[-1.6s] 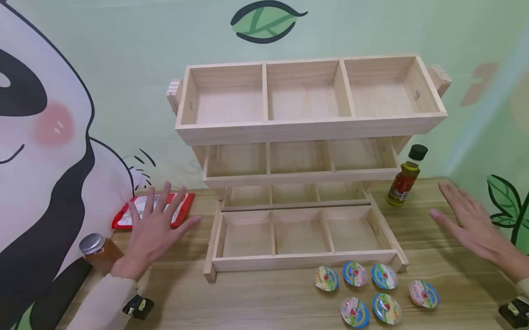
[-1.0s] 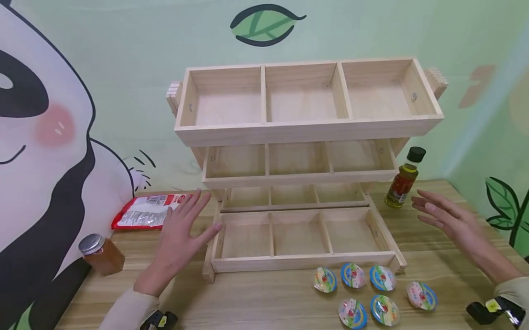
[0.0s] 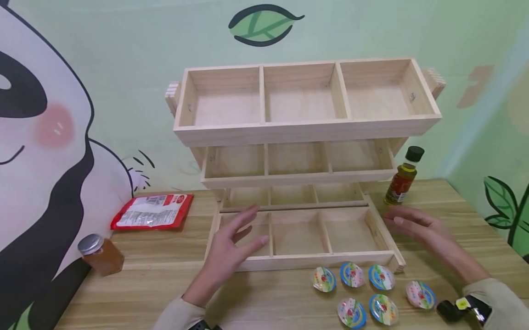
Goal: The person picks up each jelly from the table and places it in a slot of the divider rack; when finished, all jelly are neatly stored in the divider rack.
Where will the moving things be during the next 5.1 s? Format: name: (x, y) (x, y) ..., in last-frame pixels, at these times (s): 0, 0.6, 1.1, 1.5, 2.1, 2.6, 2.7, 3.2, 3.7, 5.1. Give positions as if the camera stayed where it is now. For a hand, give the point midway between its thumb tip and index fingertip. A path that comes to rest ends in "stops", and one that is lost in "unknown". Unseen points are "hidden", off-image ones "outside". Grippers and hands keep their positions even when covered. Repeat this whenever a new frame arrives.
yellow jelly cup: (324, 280) (324, 280) (324, 280) (324, 280) (324, 280) (324, 280) (324, 280) (324, 281) (324, 282) (277, 235)
left hand: (261, 219) (280, 231) (293, 243) (304, 253) (315, 267) (320, 269) (320, 270) (319, 271) (320, 273) (275, 230)

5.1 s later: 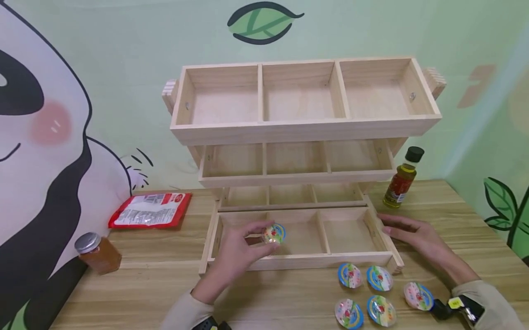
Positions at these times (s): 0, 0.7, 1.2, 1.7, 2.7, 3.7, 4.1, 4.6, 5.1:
yellow jelly cup: (275, 235) (256, 221) (258, 221) (258, 224) stops
left hand: (273, 230) (255, 217) (256, 218) (257, 221) (257, 222) (267, 220) (288, 230) (317, 255) (334, 277)

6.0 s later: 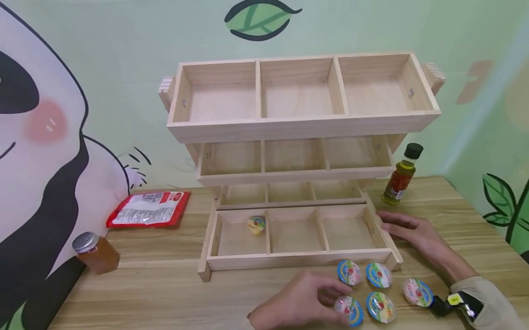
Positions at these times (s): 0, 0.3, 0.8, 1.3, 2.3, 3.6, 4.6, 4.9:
pink jelly cup with blue-edged lid: (349, 311) (349, 312) (349, 312) (349, 313) (334, 287) (277, 229) (261, 227) (257, 229)
left hand: (340, 297) (340, 299) (341, 301) (341, 301) (328, 280) (276, 224) (260, 223) (256, 226)

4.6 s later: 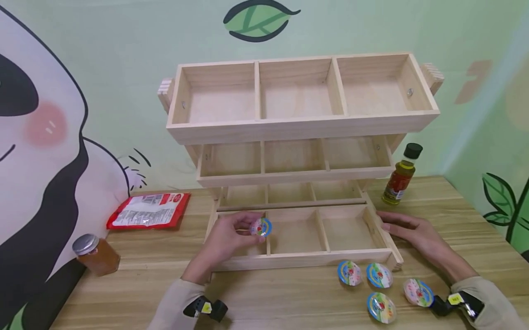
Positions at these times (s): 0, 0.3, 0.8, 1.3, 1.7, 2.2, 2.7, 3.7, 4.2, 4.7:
pink jelly cup with blue-edged lid: (261, 227) (257, 230) (257, 238) (256, 241) stops
left hand: (260, 224) (256, 226) (255, 234) (254, 236) (253, 237) (254, 237) (254, 237) (254, 238) (254, 237) (247, 229)

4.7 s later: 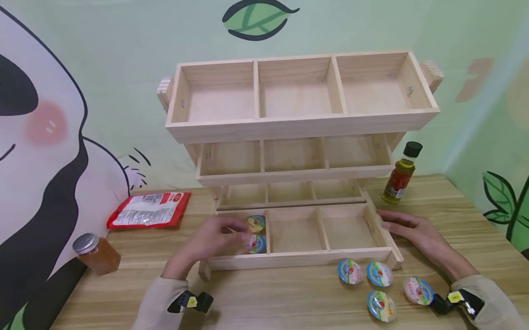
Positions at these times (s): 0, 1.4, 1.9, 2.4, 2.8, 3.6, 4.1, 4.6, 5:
left hand: (247, 228) (325, 241) (335, 253) (339, 260) (339, 262) (346, 266) (345, 269) (345, 269) (342, 260)

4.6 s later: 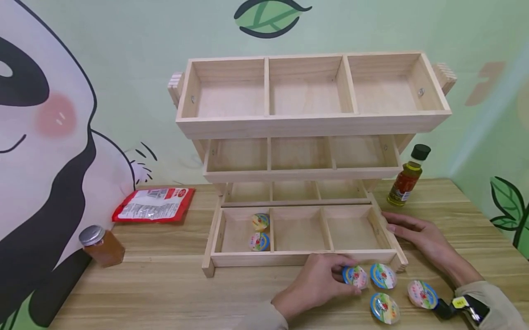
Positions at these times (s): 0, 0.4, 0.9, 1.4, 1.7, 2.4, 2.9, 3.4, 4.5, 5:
pink jelly cup with blue-edged lid: (355, 277) (353, 269) (335, 242) (315, 227) (312, 224) stops
left hand: (349, 269) (347, 261) (330, 239) (313, 223) (309, 220) (308, 218) (309, 218) (309, 219) (303, 214) (309, 213)

